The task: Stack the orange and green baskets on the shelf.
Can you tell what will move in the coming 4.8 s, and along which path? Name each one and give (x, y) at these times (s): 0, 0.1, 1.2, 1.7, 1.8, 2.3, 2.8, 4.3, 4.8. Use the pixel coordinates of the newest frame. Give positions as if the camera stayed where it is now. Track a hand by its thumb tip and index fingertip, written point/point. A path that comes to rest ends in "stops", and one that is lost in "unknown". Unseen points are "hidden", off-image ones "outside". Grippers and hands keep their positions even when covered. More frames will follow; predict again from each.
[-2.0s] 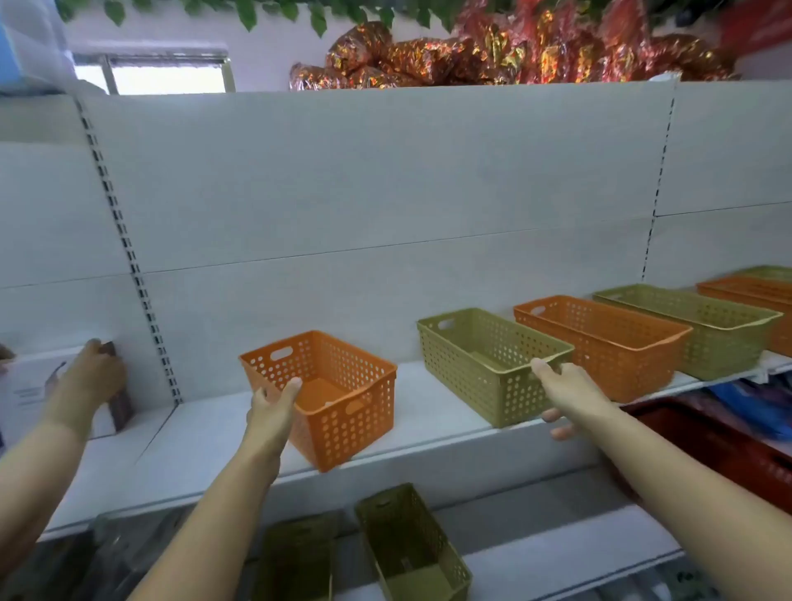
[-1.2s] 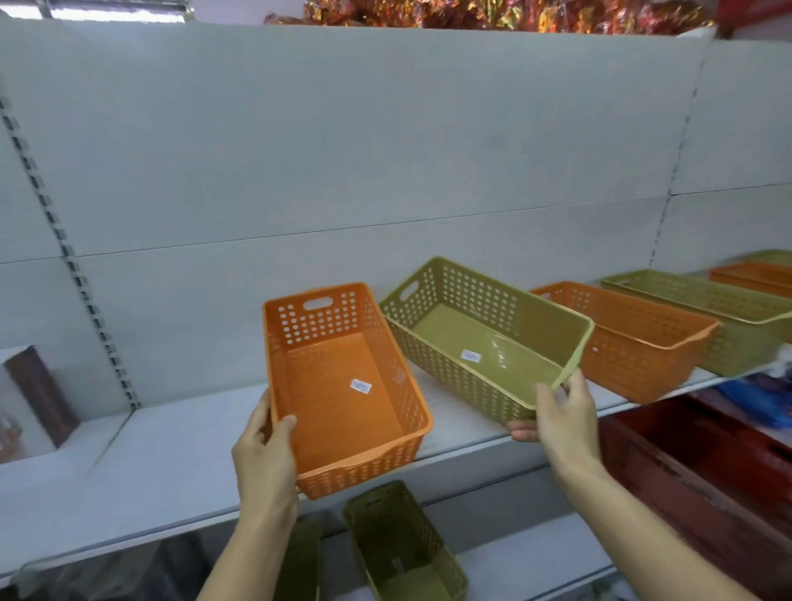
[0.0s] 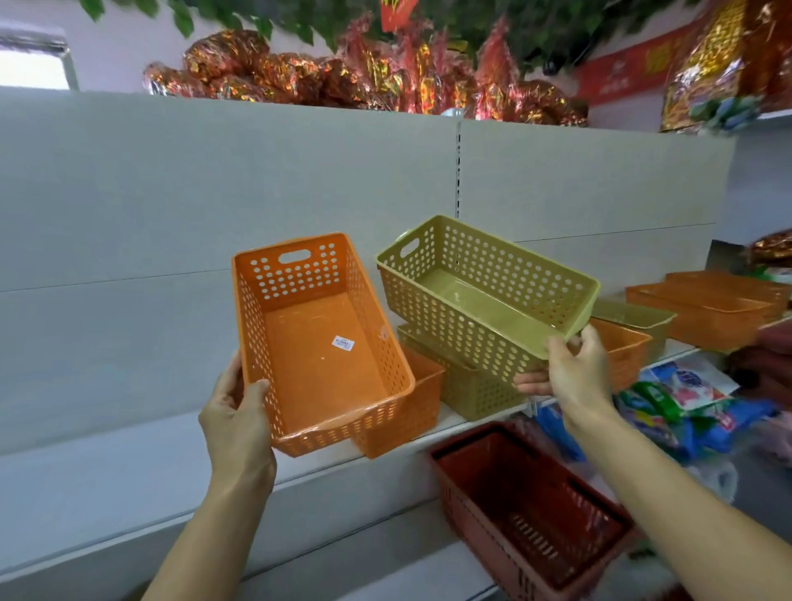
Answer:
orange perforated basket: (319, 341) (326, 338) (349, 297) (364, 329) (373, 347) (372, 373) (413, 286) (576, 325) (576, 325)
green perforated basket: (486, 301) (489, 294) (489, 340) stops
orange perforated basket: (408, 409) (408, 409) (408, 409) (408, 409) (408, 409) (387, 429) (434, 351) (600, 354) (600, 354)
left hand: (260, 378)/(247, 344) (271, 373)/(258, 337) (309, 330)/(294, 302) (323, 348)/(311, 347) (321, 358)/(315, 361) (354, 379)/(351, 362) (417, 290)/(404, 263) (613, 323)/(571, 309) (531, 348)/(515, 352)
right hand: (552, 341)/(552, 328) (548, 332)/(551, 323) (416, 303)/(418, 291) (433, 315)/(422, 321) (433, 330)/(421, 335) (428, 360)/(421, 367) (486, 282)/(475, 278) (659, 305)/(660, 298) (649, 330)/(650, 329)

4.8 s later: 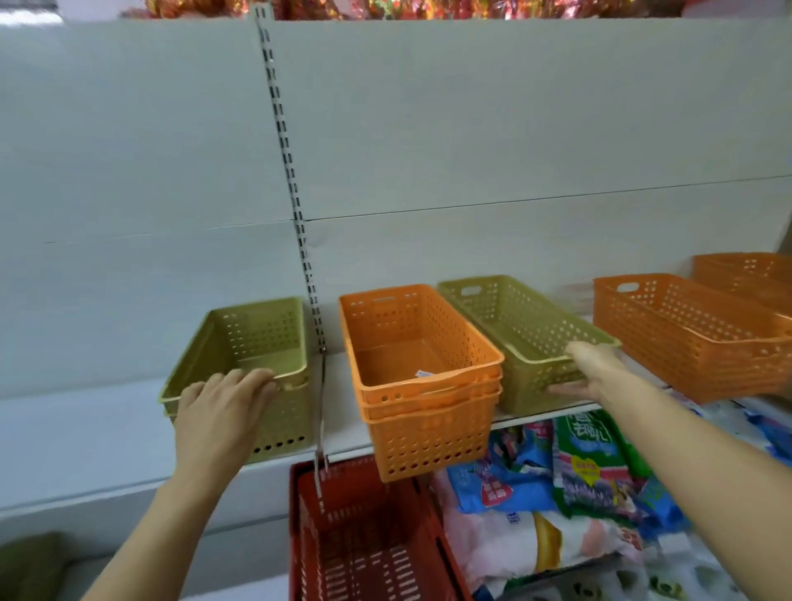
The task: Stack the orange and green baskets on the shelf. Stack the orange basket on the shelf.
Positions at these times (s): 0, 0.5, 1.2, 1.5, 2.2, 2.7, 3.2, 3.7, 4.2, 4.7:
green perforated basket: (526, 337) (495, 242) (96, 280) (96, 299) (168, 364) (172, 350) stops
orange perforated basket: (693, 335) (693, 335) (693, 335) (693, 335) (693, 335) (693, 335) (693, 335) (693, 335) (728, 329) (717, 324)
orange perforated basket: (749, 278) (749, 278) (749, 278) (749, 278) (749, 278) (749, 278) (749, 278) (749, 278) (749, 278) outside
left hand: (275, 385)/(269, 385) (226, 401)/(223, 399) (94, 451)/(83, 431) (35, 446)/outside (74, 450)/(65, 376) (137, 493)/(120, 432) outside/(653, 528) outside (710, 319)/(672, 317) (720, 323)/(678, 352)
right hand: (563, 356)/(580, 352) (551, 268)/(573, 264) (153, 321)/(172, 320) (99, 342)/(168, 338) (129, 404)/(183, 354) (274, 504)/(286, 444) outside outside outside outside

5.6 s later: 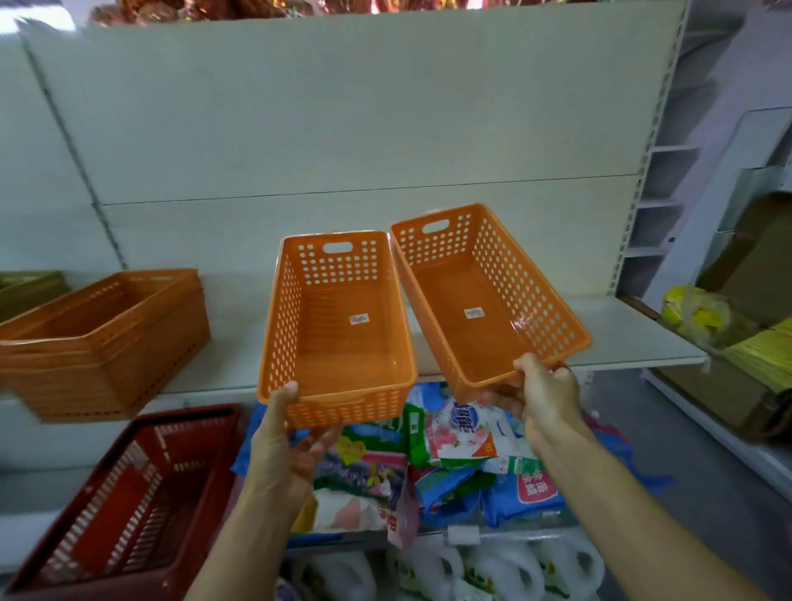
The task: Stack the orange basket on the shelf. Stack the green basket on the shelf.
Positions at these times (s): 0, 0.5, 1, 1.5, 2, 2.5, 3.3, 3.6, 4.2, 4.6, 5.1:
orange perforated basket: (339, 325) (68, 284) outside outside outside (31, 248) (66, 292) stops
orange perforated basket: (483, 300) (300, 257) (51, 217) (64, 282) (67, 324) stops
left hand: (302, 386)/(299, 380) outside outside outside outside outside outside outside outside outside outside
right hand: (517, 362)/(517, 354) (293, 319)/(302, 313) outside/(20, 266) outside/(24, 304) outside outside/(12, 260) (14, 329)/(40, 289) (5, 404)/(26, 367) outside outside outside

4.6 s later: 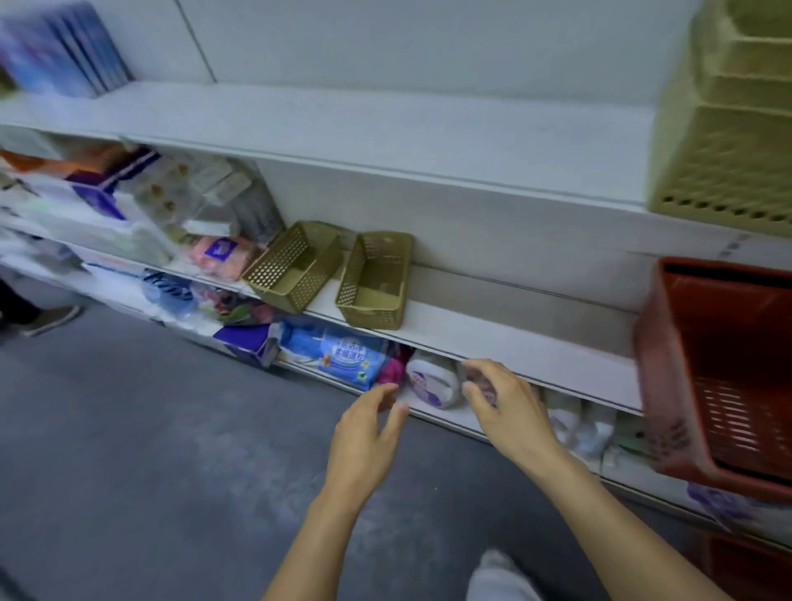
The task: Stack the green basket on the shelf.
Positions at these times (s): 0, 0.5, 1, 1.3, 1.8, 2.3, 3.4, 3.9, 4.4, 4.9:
green perforated basket: (295, 265) (295, 265) (290, 261) (298, 266) (306, 270) (325, 289) (470, 166) outside outside outside
green perforated basket: (376, 279) (376, 279) (378, 275) (390, 282) (386, 286) (426, 317) outside outside outside outside
left hand: (404, 403)/(400, 389) (287, 303)/(293, 304) (264, 281)/(267, 292) (271, 280)/(273, 287) (273, 294)/(275, 294) (279, 337)/(282, 330) (337, 287)/(335, 241) (389, 86)/(366, 77) outside outside
right hand: (466, 388)/(459, 370) (361, 306)/(355, 303) (355, 294)/(358, 307) (358, 304)/(361, 314) (352, 313)/(356, 316) (380, 369)/(379, 370) outside outside outside outside

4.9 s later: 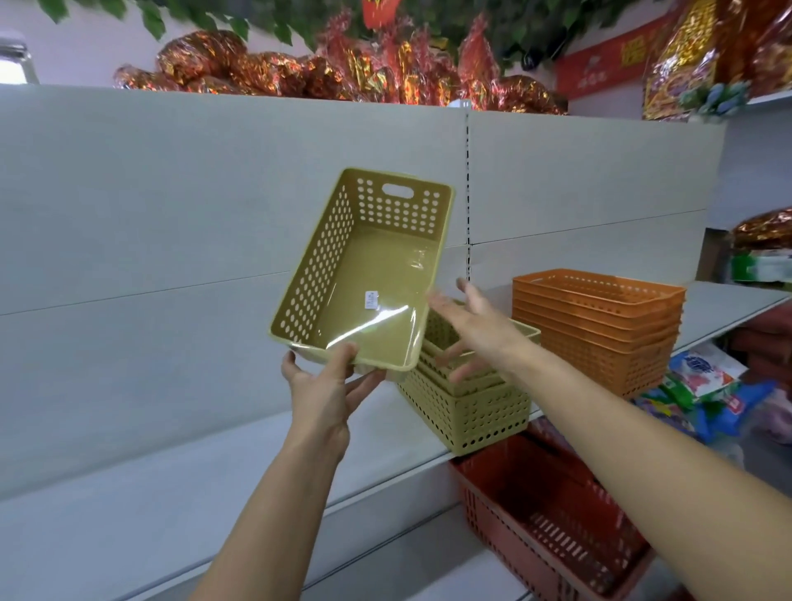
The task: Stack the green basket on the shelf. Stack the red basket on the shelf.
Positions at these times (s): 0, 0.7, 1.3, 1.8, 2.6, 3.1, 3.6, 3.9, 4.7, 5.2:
green perforated basket: (366, 270) (466, 259) (468, 324) (468, 324) hidden hidden hidden hidden hidden hidden
red shopping basket: (551, 520) (551, 520) (551, 520) (551, 520) (516, 522) (551, 566) outside outside outside outside
left hand: (362, 345)/(309, 331) (498, 328)/(459, 286) (506, 368)/(459, 336) (586, 507)/(566, 478) (610, 596)/(578, 576) (624, 596)/outside outside outside outside outside
right hand: (422, 295)/(453, 275) (542, 265)/(530, 260) (545, 321)/(534, 302) (638, 489)/(621, 464) (640, 558)/(642, 565) (700, 587)/(704, 590) outside/(790, 585) outside outside (786, 583)/(766, 570)

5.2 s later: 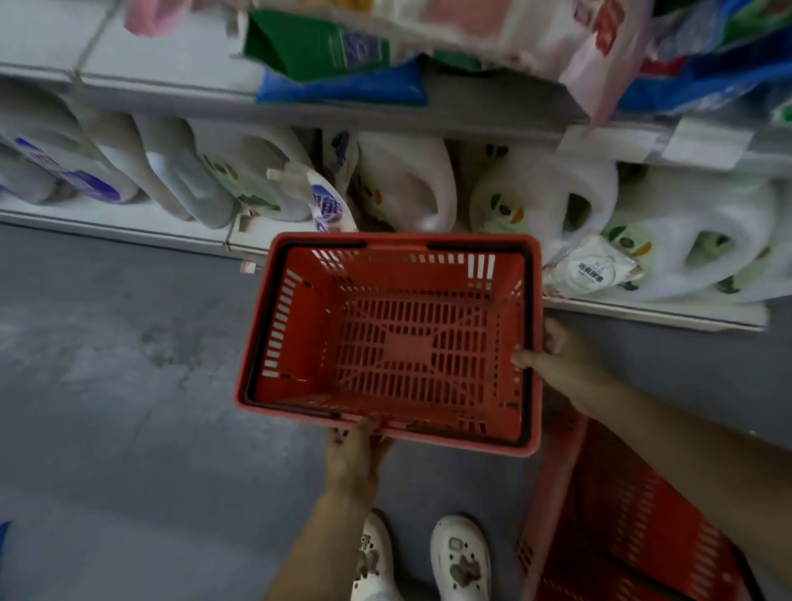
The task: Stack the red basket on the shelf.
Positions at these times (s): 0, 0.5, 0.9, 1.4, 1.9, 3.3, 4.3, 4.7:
red shopping basket: (637, 527) (637, 527) (637, 527) (637, 527) (637, 527) (620, 520) outside (481, 424)
left hand: (378, 422)/(357, 403) (375, 418)/(345, 414) (401, 449)/(385, 425) (479, 505)/(474, 483) outside outside outside outside/(231, 569)
right hand: (516, 363)/(515, 335) (493, 370)/(517, 340) (497, 419)/(499, 387) (588, 481)/(569, 451) outside/(769, 544) (708, 450)/(708, 437) outside (716, 376)/(701, 400)

